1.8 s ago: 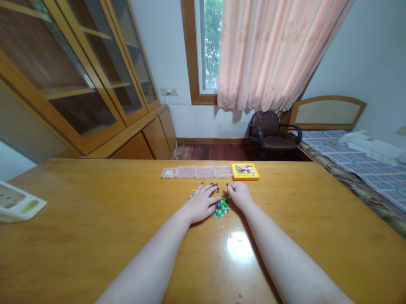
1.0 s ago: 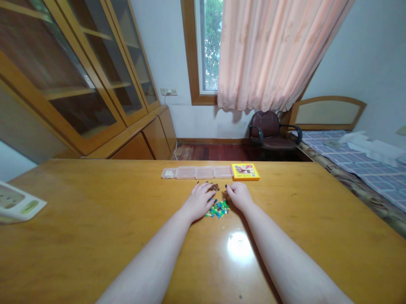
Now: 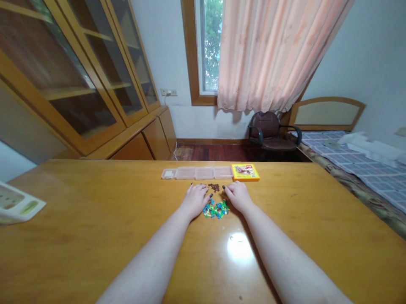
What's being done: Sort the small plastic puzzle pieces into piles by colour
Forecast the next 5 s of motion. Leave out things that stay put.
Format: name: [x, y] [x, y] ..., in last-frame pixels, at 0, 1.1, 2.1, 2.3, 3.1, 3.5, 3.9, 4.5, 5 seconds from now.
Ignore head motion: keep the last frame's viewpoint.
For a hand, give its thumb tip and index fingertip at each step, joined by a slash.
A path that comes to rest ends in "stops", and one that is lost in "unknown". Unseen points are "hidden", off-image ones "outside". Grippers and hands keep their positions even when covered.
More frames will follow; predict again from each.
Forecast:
left hand: [210, 195]/[210, 189] [205, 197]/[212, 199] [202, 194]/[207, 199] [203, 196]/[206, 202] [199, 205]/[208, 203] [199, 204]/[205, 205] [196, 199]/[198, 202] [199, 207]/[205, 203] [204, 204]/[211, 196]
right hand: [224, 188]/[225, 196] [221, 193]/[222, 199] [218, 202]/[212, 201] [217, 207]/[210, 205] [217, 200]/[213, 196] [219, 198]/[214, 197] [217, 207]/[209, 204] [220, 194]/[217, 195] [222, 196]/[216, 194]

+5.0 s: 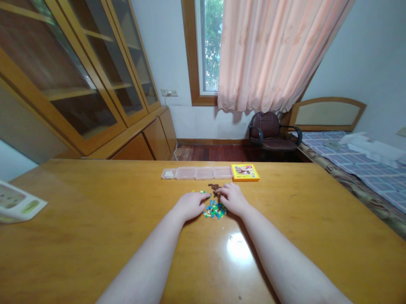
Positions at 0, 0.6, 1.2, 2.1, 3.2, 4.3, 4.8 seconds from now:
left hand: [204, 204]/[212, 196] [201, 201]/[206, 199] [200, 200]/[207, 197] [202, 202]/[210, 196] [203, 204]/[209, 206] [201, 200]/[206, 200] [210, 205]/[218, 201]
right hand: [222, 196]/[216, 194] [223, 196]/[216, 196] [222, 196]/[218, 198] [222, 195]/[216, 192] [219, 199]/[222, 206] [221, 194]/[220, 198] [231, 183]/[228, 190]

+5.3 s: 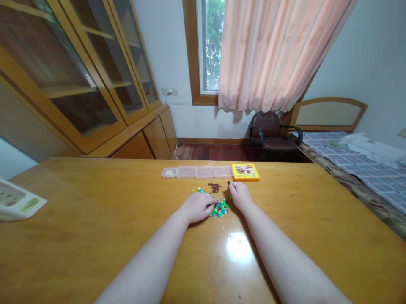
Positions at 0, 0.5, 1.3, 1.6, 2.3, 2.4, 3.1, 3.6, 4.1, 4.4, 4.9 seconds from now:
left hand: [214, 206]/[219, 205] [208, 198]/[205, 203] [213, 203]/[217, 196] [215, 208]/[220, 195] [210, 203]/[217, 202] [211, 205]/[217, 206] [209, 204]/[216, 206] [210, 205]/[220, 203] [209, 204]/[217, 203] [212, 208]/[222, 206] [209, 206]/[212, 209]
right hand: [229, 184]/[229, 194] [225, 187]/[227, 199] [226, 186]/[224, 196] [225, 188]/[225, 199] [226, 186]/[227, 196] [226, 187]/[226, 198] [223, 190]/[226, 203] [223, 191]/[225, 203] [222, 192]/[225, 203] [223, 190]/[224, 201] [223, 189]/[226, 200]

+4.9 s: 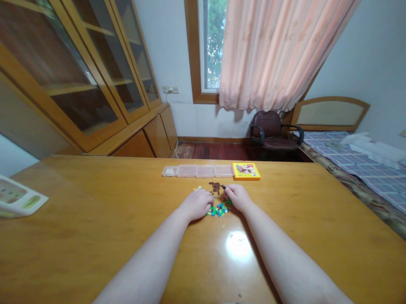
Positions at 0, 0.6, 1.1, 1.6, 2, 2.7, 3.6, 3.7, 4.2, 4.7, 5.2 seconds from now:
left hand: [209, 204]/[212, 208] [208, 202]/[214, 203] [210, 205]/[211, 213] [208, 202]/[215, 205] [207, 201]/[215, 201] [210, 205]/[216, 208] [210, 209]/[218, 210] [210, 206]/[217, 207] [212, 211]/[219, 213] [209, 205]/[217, 206] [211, 208]/[219, 208]
right hand: [224, 188]/[226, 199] [224, 187]/[222, 194] [219, 196]/[219, 206] [219, 194]/[219, 204] [221, 191]/[222, 202] [220, 193]/[222, 204] [220, 195]/[221, 207] [219, 196]/[220, 208] [221, 190]/[222, 202] [221, 191]/[222, 203] [222, 188]/[221, 196]

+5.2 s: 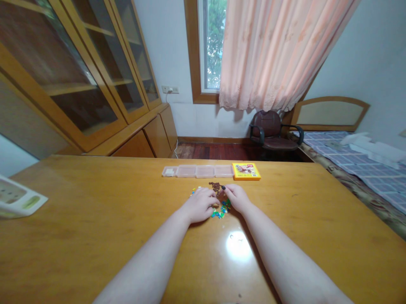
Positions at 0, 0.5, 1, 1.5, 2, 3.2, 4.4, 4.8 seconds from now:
pile of green, blue and white puzzle pieces: [221, 212] [221, 212] [221, 212] [221, 212] [221, 212] [221, 212] [208, 208] [201, 200]
left hand: [211, 208]/[219, 208] [214, 212]/[221, 211] [217, 217]/[228, 214] [213, 209]/[222, 209] [211, 207]/[217, 208] [200, 190]/[205, 181] [242, 243]/[237, 213] [226, 223]/[219, 201]
right hand: [222, 188]/[221, 197] [221, 198]/[227, 208] [222, 193]/[223, 202] [222, 191]/[223, 200] [222, 191]/[224, 202] [226, 184]/[229, 196] [239, 177]/[235, 187] [238, 178]/[234, 188]

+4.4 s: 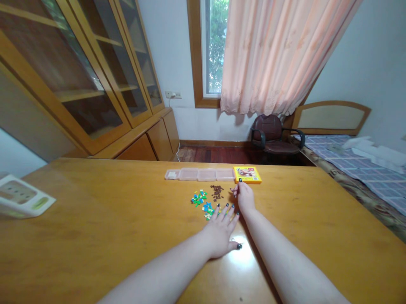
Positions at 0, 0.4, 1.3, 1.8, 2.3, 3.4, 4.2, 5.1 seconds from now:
pile of green, blue and white puzzle pieces: [209, 210] [202, 203] [205, 208] stops
left hand: [243, 246]/[238, 216] [227, 226]/[221, 204] [188, 210]/[187, 199] [191, 210]/[194, 199] [183, 214]/[186, 206] [189, 204]/[196, 199] [181, 201]/[185, 191] [206, 196]/[201, 187]
right hand: [239, 181]/[236, 191] [239, 181]/[235, 191] [221, 193]/[223, 201] [212, 207]/[209, 197] [214, 202]/[212, 199] [214, 200]/[211, 199] stops

